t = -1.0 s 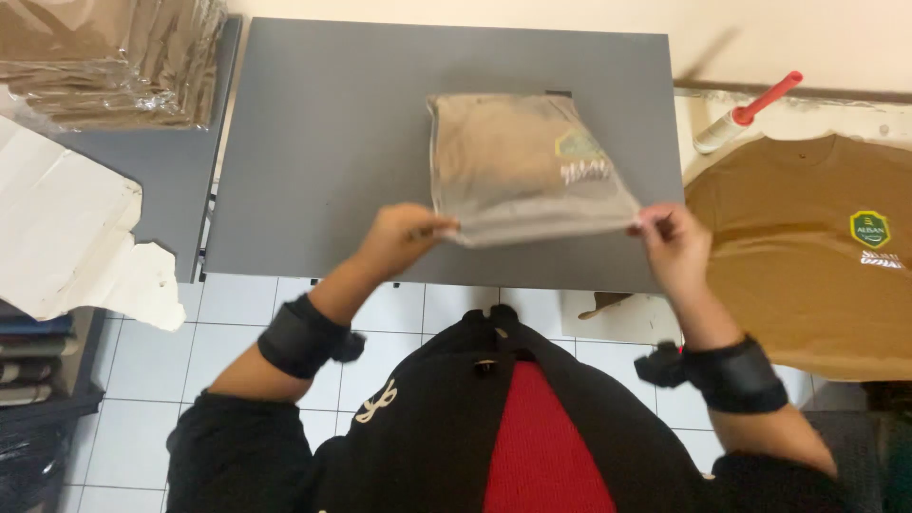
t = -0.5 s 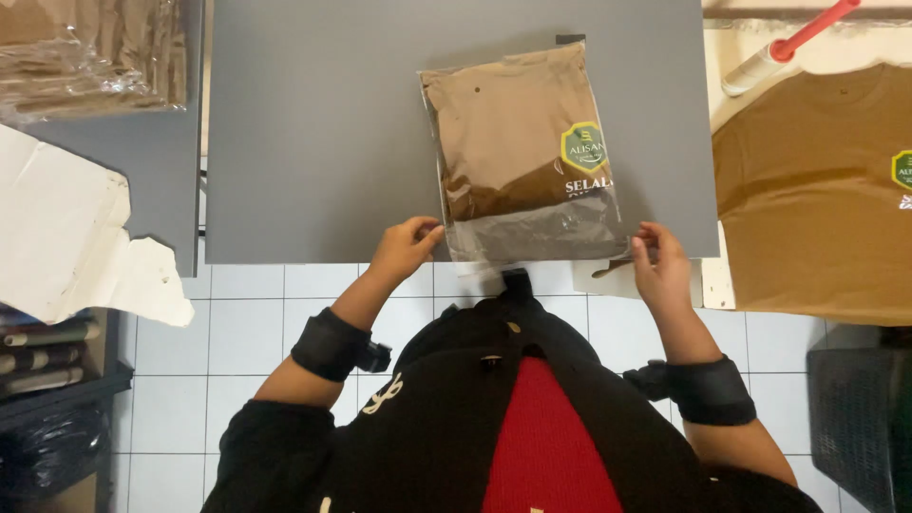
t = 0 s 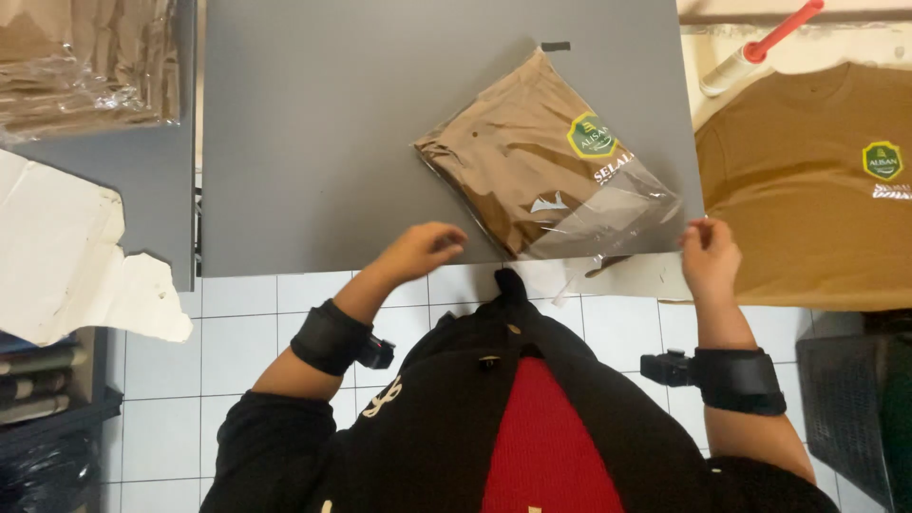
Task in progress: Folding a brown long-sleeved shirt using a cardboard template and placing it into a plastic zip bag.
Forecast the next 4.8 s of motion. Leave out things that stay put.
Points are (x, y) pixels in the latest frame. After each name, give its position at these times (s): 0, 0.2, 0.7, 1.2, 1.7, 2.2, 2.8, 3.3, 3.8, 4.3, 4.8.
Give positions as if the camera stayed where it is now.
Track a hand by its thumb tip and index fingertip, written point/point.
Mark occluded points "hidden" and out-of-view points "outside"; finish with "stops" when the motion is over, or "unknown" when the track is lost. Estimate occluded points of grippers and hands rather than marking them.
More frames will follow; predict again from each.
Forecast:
folded brown shirt in clear plastic bag: (542, 164) (540, 158) (537, 178) (541, 175) (537, 184) (538, 184) (544, 190) (538, 197) (515, 220) (572, 113) (528, 170)
left hand: (458, 255)/(461, 245) (431, 194)/(444, 170) (449, 253)/(463, 231) (430, 220)/(418, 210) (430, 215)/(415, 216) (433, 214)/(421, 216) (440, 239)/(427, 237) (494, 195)/(490, 182) (559, 141)/(536, 135) outside (446, 228)/(446, 228)
right hand: (684, 229)/(685, 224) (603, 264)/(588, 269) (610, 257)/(623, 245) (649, 241)/(655, 229) (587, 260)/(581, 260) (569, 264)/(578, 273) (648, 264)/(625, 270) (611, 267)/(592, 270) (631, 273)/(610, 278) (731, 132)/(699, 134) (613, 267)/(602, 250)

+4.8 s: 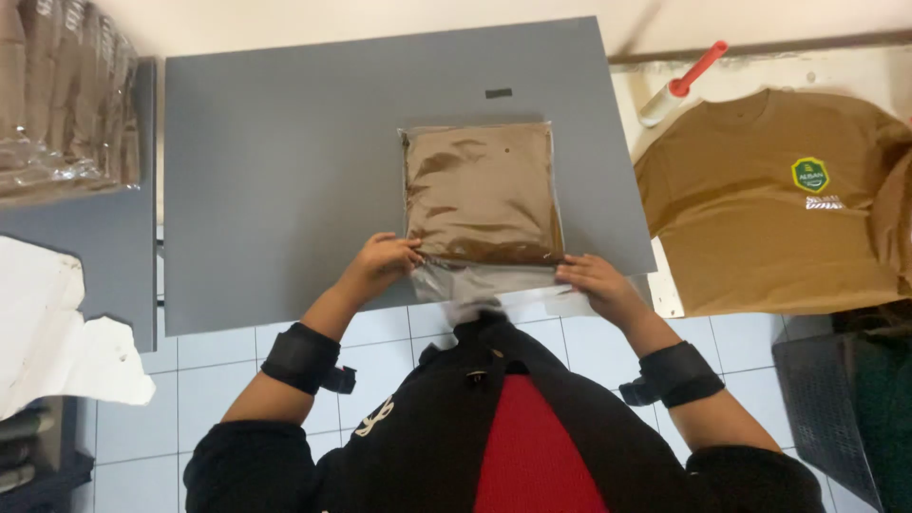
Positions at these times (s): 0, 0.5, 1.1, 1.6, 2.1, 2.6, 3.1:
left hand: (409, 267)/(409, 268) (418, 304)/(423, 292) (413, 270)/(415, 271) (418, 244)/(415, 245) (426, 240)/(403, 231) (431, 245)/(415, 243) (427, 229)/(423, 232)
right hand: (575, 287)/(561, 273) (571, 289)/(564, 283) (577, 249)/(570, 258) (575, 230)/(573, 247) (568, 229)/(578, 227) (573, 237)/(579, 235) (499, 285)/(481, 254)

